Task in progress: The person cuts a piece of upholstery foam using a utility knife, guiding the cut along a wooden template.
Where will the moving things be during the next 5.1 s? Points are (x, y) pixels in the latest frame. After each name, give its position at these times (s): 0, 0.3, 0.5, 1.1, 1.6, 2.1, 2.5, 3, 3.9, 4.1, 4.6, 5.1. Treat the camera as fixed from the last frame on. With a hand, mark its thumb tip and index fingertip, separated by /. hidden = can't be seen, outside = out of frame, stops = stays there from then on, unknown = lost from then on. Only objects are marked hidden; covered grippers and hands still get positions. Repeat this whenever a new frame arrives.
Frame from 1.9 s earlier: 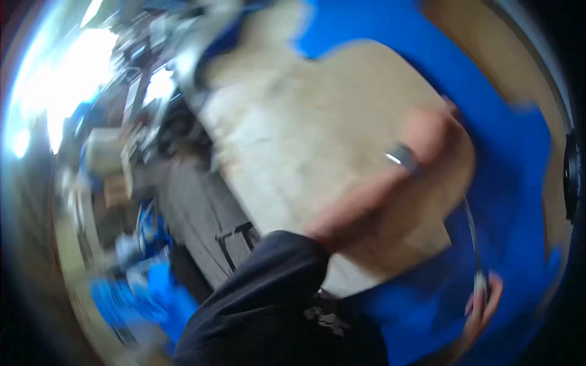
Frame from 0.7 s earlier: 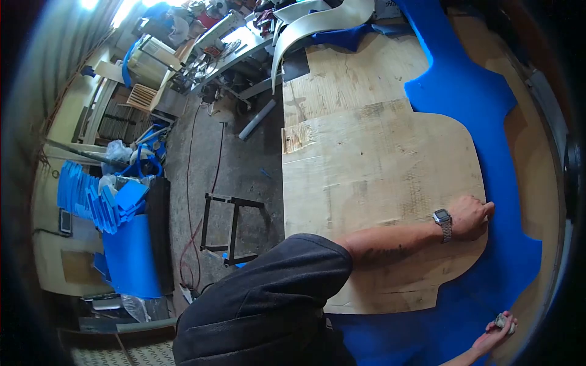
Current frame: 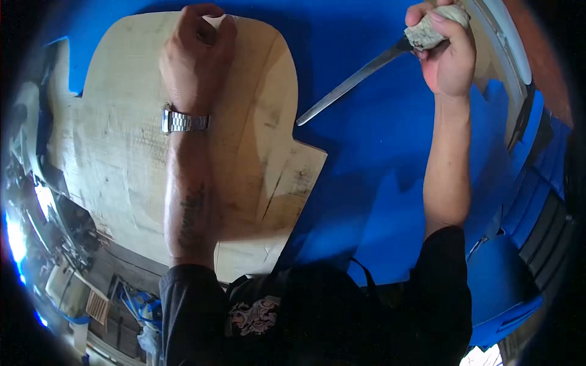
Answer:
long knife with wrapped handle: (381, 60) (372, 80) (373, 78) (368, 82) (397, 91) (406, 83) (402, 148) (387, 178) (408, 195) (401, 190) (406, 199) (384, 187)
left hand: (230, 19)/(215, 15) (235, 24)/(222, 19) (236, 24)/(223, 20) (233, 25)/(224, 24) (232, 26)/(223, 24) (236, 23)/(222, 16) (234, 26)/(222, 21) (239, 24)/(226, 21) stops
right hand: (446, 18)/outside (428, 26)/(427, 4) (427, 23)/(425, 1) (417, 27)/(423, 5) (470, 46)/(479, 21) (489, 64)/(490, 40) (434, 183)/(441, 159) (420, 211)/(421, 182) (452, 231)/(440, 203) (442, 227)/(434, 199) (440, 234)/(435, 210) (419, 225)/(412, 193)

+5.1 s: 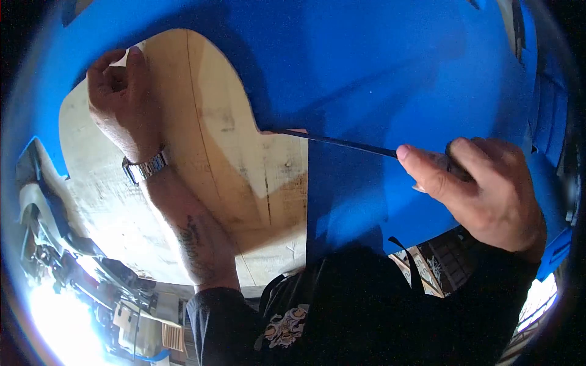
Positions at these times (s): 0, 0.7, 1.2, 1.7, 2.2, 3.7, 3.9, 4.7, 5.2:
long knife with wrapped handle: (375, 150) (444, 138) (440, 110) (442, 103) hidden (353, 154) (336, 169) (279, 330) (40, 285)
plywood template: (174, 160) (173, 181) (162, 199) (162, 199) (162, 199) (162, 199) (171, 204) (147, 192) (33, 209)
left hand: (134, 50)/(126, 54) (178, 112)/(159, 93) (270, 270)/(237, 272) outside outside outside (142, 276)/(123, 263) (95, 282)/(100, 267) (49, 269)/(52, 262)
right hand: (439, 187)/(413, 150) (440, 142)/(447, 121) (437, 118)/(449, 102) (433, 113)/(441, 100) (374, 150)/(374, 137) (335, 180)/(355, 167) (322, 197)/(346, 183) (240, 302)/(263, 294) (51, 269)/(54, 267)

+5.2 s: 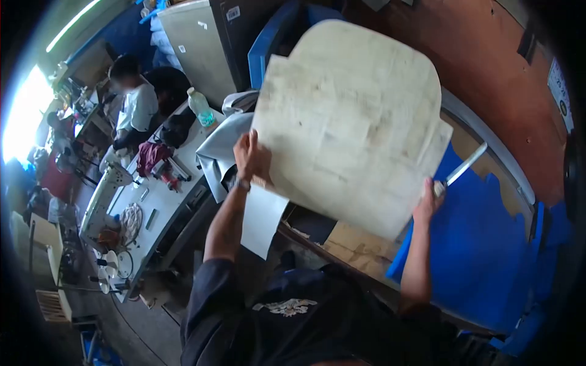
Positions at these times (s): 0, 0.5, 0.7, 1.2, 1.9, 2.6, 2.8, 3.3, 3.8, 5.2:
long knife with wrapped handle: (460, 170) (418, 144) (412, 142) (432, 201) (477, 311) (492, 262) (491, 260) (489, 261) (490, 258) (476, 295)
plywood template: (348, 128) (324, 118) (320, 121) (318, 124) (324, 134) stops
left hand: (255, 131)/(254, 141) (244, 121)/(241, 128) (244, 128)/(241, 133) (250, 145)/(233, 138) (431, 273)/(432, 254) (460, 236)/(460, 215) (459, 235)/(460, 215) unknown
right hand: (429, 179)/(433, 185) (392, 152)/(395, 157) (388, 155)/(391, 159) (409, 207)/(408, 213) (470, 321)/(468, 311) (483, 277)/(490, 269) (484, 273)/(490, 266) (482, 276)/(487, 268) (482, 273)/(488, 264) (469, 311)/(475, 301)

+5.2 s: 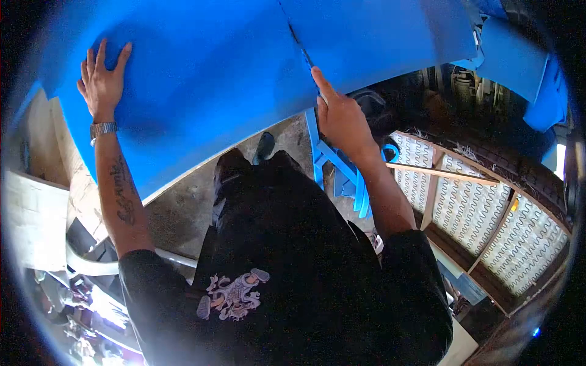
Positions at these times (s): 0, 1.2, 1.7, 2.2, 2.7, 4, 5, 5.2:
long knife with wrapped handle: (308, 59) (373, 82) outside outside outside outside (337, 152) (352, 158)
right hand: (321, 99)/(317, 70) (375, 141)/(386, 109) (284, 12)/outside (282, 15)/outside (276, 5)/outside (284, 27)/(281, 4) (345, 183)/(344, 161) (362, 191)/(364, 168)

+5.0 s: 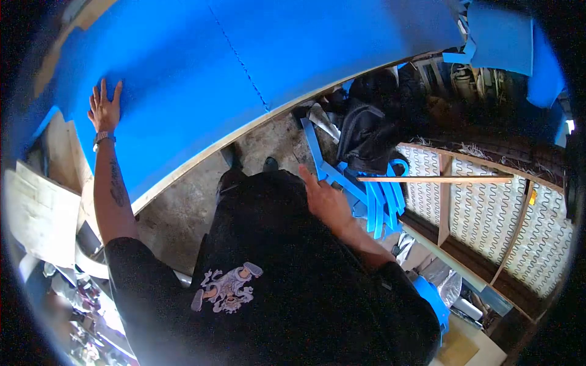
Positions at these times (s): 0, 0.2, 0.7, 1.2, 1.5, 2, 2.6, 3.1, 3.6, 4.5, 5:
long knife with wrapped handle: (297, 157) (300, 158) (214, 14) (210, 12) (219, 25) (300, 161) (375, 88) (409, 55) (399, 51) outside (51, 153)
large blue foam sheet: (215, 50) (215, 50) (215, 50) (215, 50) (215, 50) (215, 50) (215, 50) (213, 33) (198, 36) (167, 44) outside
left hand: (120, 87)/(102, 80) (121, 89)/(104, 80) (119, 85)/(100, 80) (119, 84)/(99, 78) (120, 84)/(101, 78) (118, 86)/(103, 79) (177, 156)/(148, 162) (115, 197)/(108, 215) (95, 188)/(100, 186) (96, 188)/(99, 190) (82, 280)/(81, 282)
right hand: (309, 189)/(304, 165) (318, 193)/(311, 167) (224, 39)/(224, 18) (220, 34)/(220, 18) (229, 49)/(226, 31) (318, 193)/(312, 168) (282, 75)/(274, 56) (366, 70)/(370, 53) (384, 52)/(374, 50) outside (57, 171)/(64, 166)

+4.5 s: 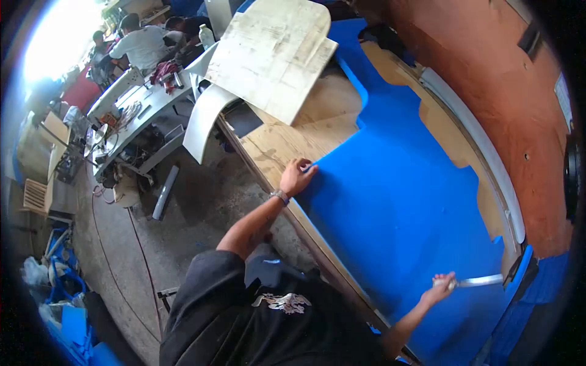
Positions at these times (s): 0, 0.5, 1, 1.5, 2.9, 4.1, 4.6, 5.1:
long knife with wrapped handle: (471, 282) (366, 131) (347, 57) (360, 57) (156, 286) (219, 292) (412, 335) (411, 353)
plywood template: (273, 55) (273, 55) (274, 48) (265, 43) (181, 326) (183, 328) (193, 337) hidden
large blue foam sheet: (412, 215) (439, 164) stops
left hand: (316, 167)/(308, 163) (208, 98)/(204, 94) (223, 41)/(215, 40) (214, 22)/(213, 33) (196, 354)/(205, 356) (221, 351)/(223, 348) (210, 301)/(212, 302) (295, 193)/(274, 174)
right hand: (454, 273)/(448, 274) (345, 129)/(345, 136) (325, 66)/(330, 71) (334, 64)/(341, 69) (164, 288)/(163, 283) (218, 301)/(227, 292) (393, 336)/(387, 337) (415, 335)/(408, 334)

